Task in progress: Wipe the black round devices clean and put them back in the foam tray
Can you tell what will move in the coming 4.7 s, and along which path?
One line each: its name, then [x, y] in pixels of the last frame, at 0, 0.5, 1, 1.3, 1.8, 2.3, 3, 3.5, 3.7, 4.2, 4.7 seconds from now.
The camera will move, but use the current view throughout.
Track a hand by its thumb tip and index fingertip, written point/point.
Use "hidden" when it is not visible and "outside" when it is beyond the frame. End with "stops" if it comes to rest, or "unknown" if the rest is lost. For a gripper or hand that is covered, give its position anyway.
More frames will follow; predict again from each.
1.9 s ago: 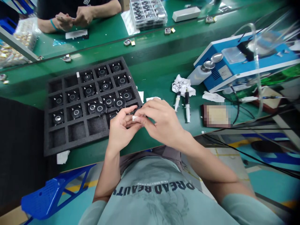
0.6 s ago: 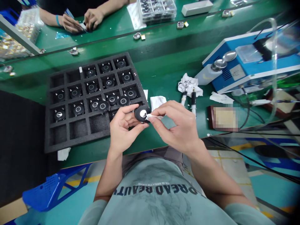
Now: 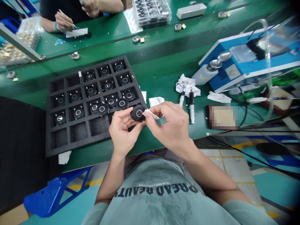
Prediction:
black round watch body: [138, 113] [139, 114] [140, 113] [142, 114] [144, 115] [143, 119] [145, 119] [145, 120] [144, 117] [142, 116] [142, 115]
small folded white wipe: [148, 113] [148, 112] [149, 111] [149, 110] [151, 111] [147, 114] [146, 117] [145, 118] [147, 123] [151, 117] [145, 103]
left hand: [147, 123]/[133, 111] [146, 122]/[134, 112] [145, 122]/[136, 112] [146, 123]/[140, 111] [147, 125]/[143, 108] [147, 127]/[145, 108] [149, 129]/[148, 108] [149, 129]/[148, 108] [149, 128]/[145, 108] [150, 127]/[139, 107] [149, 126]/[136, 107]
right hand: [149, 112]/[151, 118] [148, 112]/[148, 115] [149, 111]/[149, 115] [150, 109]/[151, 115] [152, 111]/[153, 117] [150, 114]/[151, 119] [147, 117]/[148, 120] [149, 117]/[148, 121] [150, 121]/[151, 124] [153, 117]/[153, 119] [148, 101]/[147, 106]

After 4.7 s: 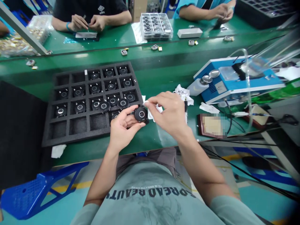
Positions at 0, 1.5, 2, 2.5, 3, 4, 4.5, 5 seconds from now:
black round watch body: [141, 114] [139, 113] [141, 114] [142, 114] [118, 128] [94, 119] [95, 126] [95, 126]
black round watch body: [104, 106] [104, 106] [104, 106] [104, 106] [104, 106] [104, 106] [97, 103] [101, 103]
small folded white wipe: [145, 104] [159, 109] [158, 109] [159, 111] [167, 111] [181, 114] [210, 73] [204, 81]
left hand: [147, 125]/[137, 107] [147, 123]/[134, 106] [148, 124]/[137, 108] [149, 124]/[137, 108] [123, 136]/[112, 120] [104, 119]/[95, 105] [103, 109]/[96, 101] [108, 112]/[93, 96]
right hand: [147, 102]/[147, 106] [160, 109]/[161, 113] [158, 110]/[159, 113] [159, 110]/[161, 114] [167, 109]/[168, 110] [184, 112]/[182, 113] [211, 72]/[210, 75] [202, 80]/[211, 83]

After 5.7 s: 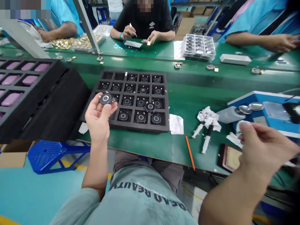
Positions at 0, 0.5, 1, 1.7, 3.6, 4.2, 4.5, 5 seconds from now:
black round watch body: [106, 99] [102, 97] [102, 100] [98, 100] [103, 101] [151, 115] [168, 116] [166, 115]
small folded white wipe: [241, 126] [134, 117] [124, 116] [169, 109] [164, 117] [172, 115] [169, 119] [185, 115]
left hand: [115, 104]/[107, 95] [105, 101]/[99, 94] [102, 105]/[99, 96] [102, 104]/[95, 96] [111, 107]/[100, 95] [153, 121]/[150, 107] [171, 126]/[169, 110] [171, 124]/[165, 108]
right hand: [238, 122]/[242, 124] [138, 118]/[137, 119] [123, 115]/[124, 117] [169, 107]/[171, 109] [165, 117]/[165, 118] [170, 115]/[170, 116] [171, 118]/[168, 120] [182, 116]/[180, 118]

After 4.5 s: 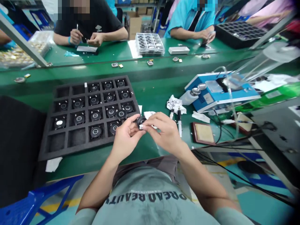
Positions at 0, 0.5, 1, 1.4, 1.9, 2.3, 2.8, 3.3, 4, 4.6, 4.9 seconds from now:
black round watch body: [141, 122] [139, 121] [139, 119] [138, 120] [137, 121] [135, 124] [137, 125] [135, 122] [137, 124] stops
small folded white wipe: [142, 126] [154, 117] [199, 87] [194, 89] [167, 107] [138, 121] [140, 118] [141, 125] [152, 115] [153, 112] [152, 116]
left hand: [146, 131]/[140, 116] [145, 131]/[135, 115] [145, 128]/[134, 114] [145, 129]/[133, 115] [146, 130]/[133, 116] [145, 132]/[133, 118] [143, 134]/[134, 118] [143, 130]/[133, 115] [143, 133]/[134, 117] stops
right hand: [144, 125]/[142, 127] [152, 119]/[151, 121] [196, 87]/[194, 89] [194, 87]/[195, 90] [171, 104]/[171, 106] [142, 120]/[140, 123] [142, 120]/[141, 124] [142, 121]/[139, 125] [152, 115]/[151, 118] [153, 112]/[152, 115] [153, 116]/[153, 119]

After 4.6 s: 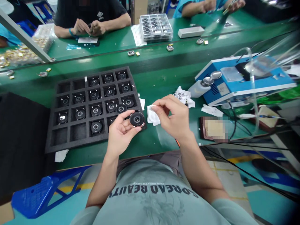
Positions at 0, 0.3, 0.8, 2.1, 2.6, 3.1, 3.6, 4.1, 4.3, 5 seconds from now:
small folded white wipe: [152, 108] [152, 112] [140, 122] [140, 117] [143, 120] [146, 113] [141, 114] [148, 111] [147, 119] [133, 123]
right hand: [153, 107]/[151, 110] [153, 112]/[152, 115] [142, 123]/[143, 126] [141, 118]/[142, 122] [142, 118]/[142, 121] [147, 114]/[144, 117] [142, 115]/[138, 118] [148, 112]/[147, 115] [148, 118]/[148, 121] [136, 122]/[135, 125]

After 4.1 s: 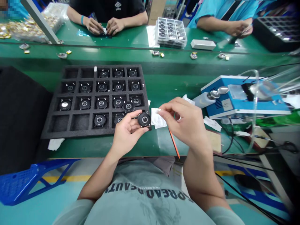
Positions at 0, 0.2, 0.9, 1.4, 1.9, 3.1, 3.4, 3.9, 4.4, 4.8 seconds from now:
small folded white wipe: [158, 111] [156, 119] [141, 120] [147, 122] [159, 117] [149, 123] [147, 122] [147, 119] [148, 119] [149, 117]
right hand: [158, 112]/[157, 115] [157, 118]/[156, 121] [144, 121]/[142, 124] [147, 120]/[146, 123] [159, 118]/[158, 120] [150, 123]/[148, 124] [149, 123]/[147, 124] [149, 120]/[147, 123] [149, 120]/[147, 124] [150, 116]/[148, 119]

